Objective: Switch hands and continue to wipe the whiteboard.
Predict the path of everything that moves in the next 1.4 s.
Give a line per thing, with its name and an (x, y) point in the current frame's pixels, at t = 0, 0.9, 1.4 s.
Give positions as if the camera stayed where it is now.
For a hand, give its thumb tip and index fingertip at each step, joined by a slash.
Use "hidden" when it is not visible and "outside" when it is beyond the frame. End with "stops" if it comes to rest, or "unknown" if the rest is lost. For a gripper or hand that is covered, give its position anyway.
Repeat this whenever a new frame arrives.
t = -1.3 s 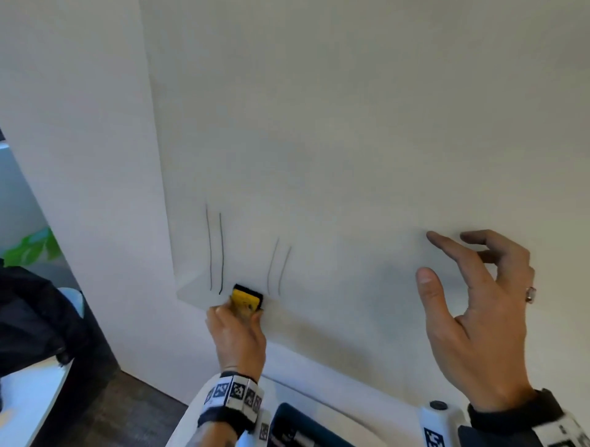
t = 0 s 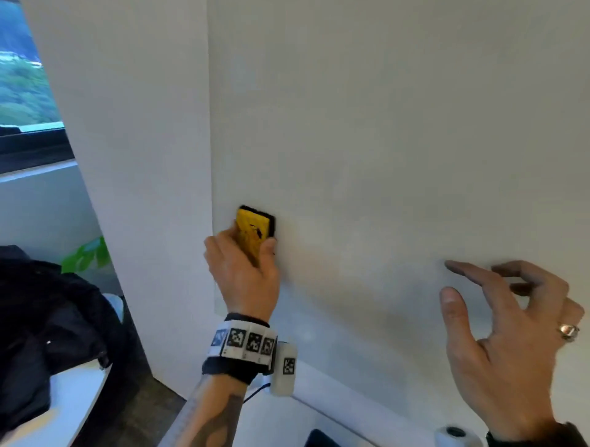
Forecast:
yellow and black whiteboard eraser: (254, 233) (255, 310) (248, 343)
left hand: (268, 241)/(240, 233) (254, 294)/(241, 305) (247, 322)/(247, 340)
right hand: (445, 292)/(448, 271) (424, 291)/(431, 274) (421, 301)/(426, 283)

